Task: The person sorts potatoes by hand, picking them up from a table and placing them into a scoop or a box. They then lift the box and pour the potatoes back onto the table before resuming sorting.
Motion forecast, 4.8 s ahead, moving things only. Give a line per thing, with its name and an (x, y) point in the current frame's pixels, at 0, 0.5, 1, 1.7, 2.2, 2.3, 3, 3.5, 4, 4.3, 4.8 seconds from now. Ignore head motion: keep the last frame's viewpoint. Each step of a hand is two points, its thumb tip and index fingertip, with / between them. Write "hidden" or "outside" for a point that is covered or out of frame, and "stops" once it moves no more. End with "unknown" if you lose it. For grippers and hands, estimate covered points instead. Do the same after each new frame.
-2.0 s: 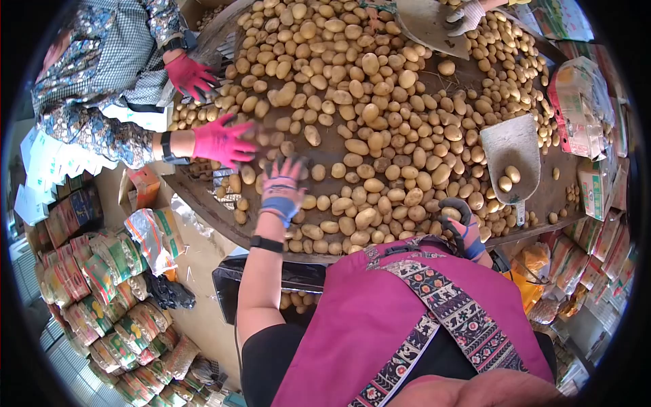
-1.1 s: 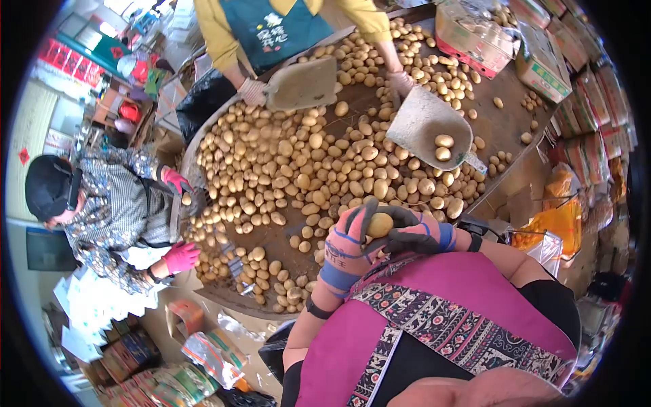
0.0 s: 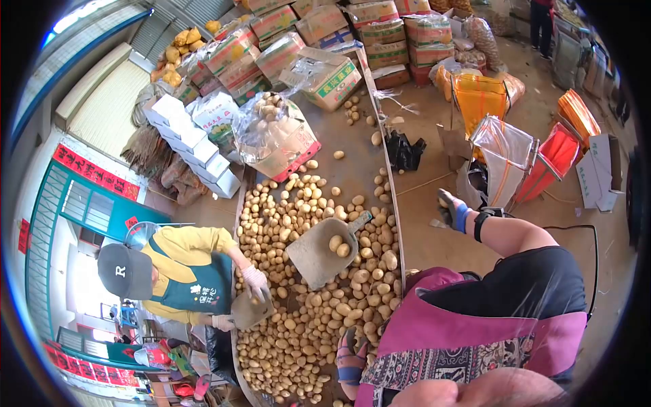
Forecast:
left hand: (365, 343)/(350, 329) (367, 342)/(354, 328) (378, 355)/(357, 349) (352, 381)/(331, 382) (348, 387)/(328, 385) (343, 386)/(324, 385) (333, 373)/(321, 373) (356, 347)/(342, 341) (362, 328)/(351, 316) (361, 335)/(354, 328) (289, 333)/(279, 332)
right hand: (439, 189)/(438, 198) (502, 136)/(495, 134) (381, 303)/(354, 288) (368, 330)/(343, 330) (361, 308)/(334, 301) (375, 298)/(350, 288) (357, 324)/(338, 316) (377, 319)/(361, 315) (378, 310)/(363, 305) (381, 298)/(367, 292) (359, 312)/(351, 311)

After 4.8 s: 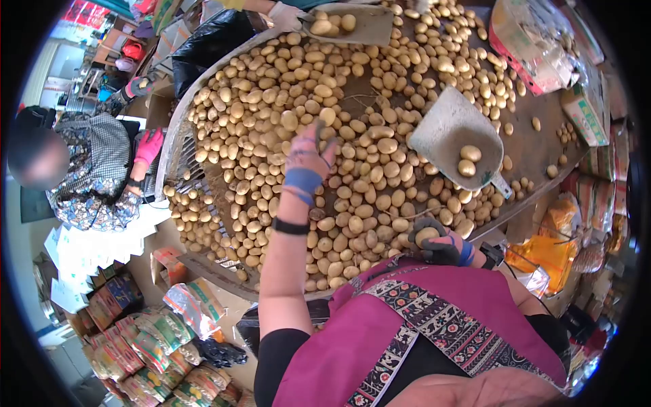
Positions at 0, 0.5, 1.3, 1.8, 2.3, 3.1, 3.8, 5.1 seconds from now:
handful of potatoes: (426, 237) (405, 209) (414, 200) (408, 208) (422, 209) (331, 295) (245, 376) hidden
left hand: (335, 141)/(322, 122) (327, 169)/(320, 157) (337, 124)/(339, 117) (325, 172)/(320, 156) (294, 208)/(276, 191) (310, 280)/(344, 262) (251, 369)/(233, 375) (324, 236)/(315, 210)
right hand: (428, 248)/(421, 231) (406, 205)/(397, 206) (413, 180)/(391, 184) (418, 183)/(394, 181) (430, 201)/(421, 181) (359, 284)/(336, 271) (350, 283)/(337, 279) (449, 240)/(454, 204)

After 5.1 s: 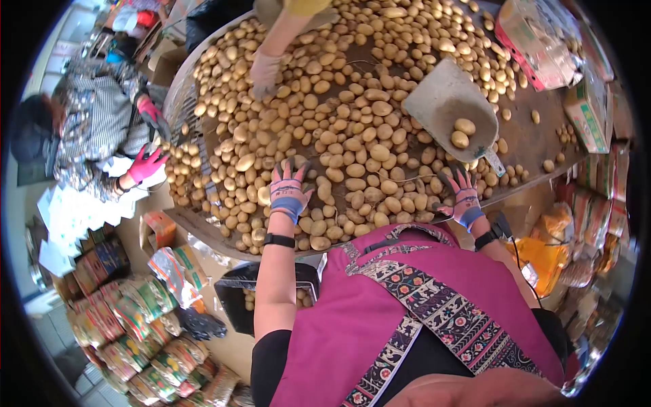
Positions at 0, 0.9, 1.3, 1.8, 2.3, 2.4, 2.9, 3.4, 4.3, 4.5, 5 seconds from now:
handful of potatoes: hidden hidden hidden hidden (373, 207) (378, 209) (377, 190) (378, 184) (370, 178) (373, 183) (380, 150)
left hand: (311, 192)/(304, 165) (358, 203)/(362, 175) (361, 200)/(365, 175) (354, 196)/(358, 171) (345, 188)/(339, 159) (330, 168)/(318, 143) (269, 148)/(255, 134) (269, 147)/(258, 127) (243, 83)/(234, 76) (268, 63)/(269, 49) (322, 111)/(322, 85)
right hand: (438, 212)/(446, 176) (431, 206)/(436, 180) (421, 211)/(424, 179) (420, 176)/(425, 163) (377, 202)/(370, 188) (381, 201)/(372, 195) (380, 176)/(373, 185) (376, 170)/(373, 183) (366, 167)/(363, 182) (368, 174)/(363, 185) (389, 138)/(374, 143)

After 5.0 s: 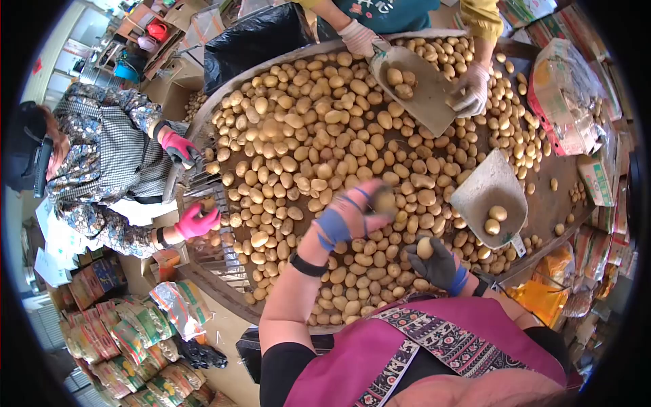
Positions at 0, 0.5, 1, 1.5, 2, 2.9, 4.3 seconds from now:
handful of potatoes: (425, 248) (440, 265) (442, 256) (447, 258) (450, 267) (467, 285) (305, 359)
left hand: (381, 217)/(382, 185) (371, 106)/(366, 88) (371, 117)/(358, 98) (411, 168)/(404, 153) (404, 139)/(388, 119) (454, 288)/(458, 244) (368, 322)/(352, 312)
right hand: (437, 238)/(419, 238) (442, 254)/(424, 252) (449, 247)/(433, 242) (443, 261)/(434, 241) (458, 244)/(440, 250) (487, 265)/(463, 259) (310, 388)/(290, 378)

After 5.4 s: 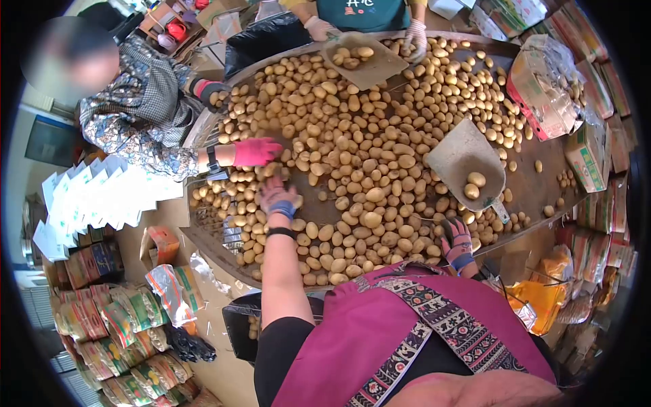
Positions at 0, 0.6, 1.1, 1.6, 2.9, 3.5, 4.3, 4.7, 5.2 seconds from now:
handful of potatoes: hidden hidden hidden hidden (394, 247) (404, 231) (413, 222) (434, 232) (432, 215)
left hand: (296, 190)/(280, 173) (325, 195)/(308, 169) (353, 167)/(338, 141) (299, 180)/(283, 163) (336, 213)/(329, 195) (328, 242)/(326, 218) (381, 229)/(382, 204) (376, 214)/(373, 196) (410, 196)/(411, 182)

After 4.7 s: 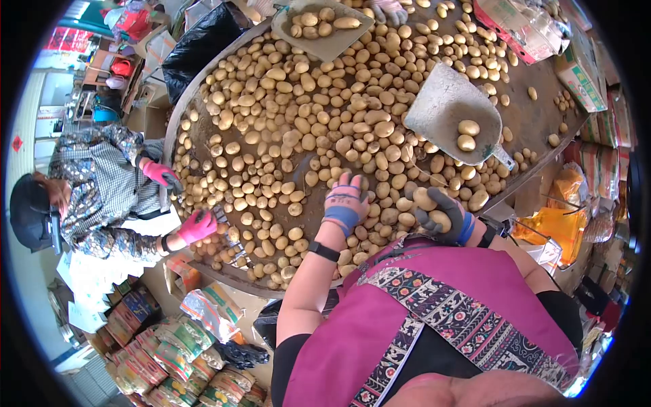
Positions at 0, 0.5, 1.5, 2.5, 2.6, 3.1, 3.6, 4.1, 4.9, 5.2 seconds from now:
handful of potatoes: (431, 210) (425, 193) (442, 221) (417, 240) (414, 234) (356, 253) (299, 325) (264, 375) hidden hidden
left hand: (366, 197)/(358, 178) (394, 177)/(391, 159) (362, 227)/(362, 203) (338, 237)/(354, 233) (336, 243)/(352, 238) (335, 262)/(365, 245) (280, 326)/(283, 309) (266, 372)/(253, 376) (333, 229)/(311, 207) (320, 151)/(307, 132)
right hand: (433, 188)/(414, 197) (444, 174)/(425, 166) (445, 199)/(427, 197) (416, 245)/(403, 236) (419, 223)/(404, 219) (364, 260)/(349, 241) (348, 274)/(335, 263) (342, 284)/(331, 277) (397, 242)/(384, 232) (440, 207)/(434, 196)

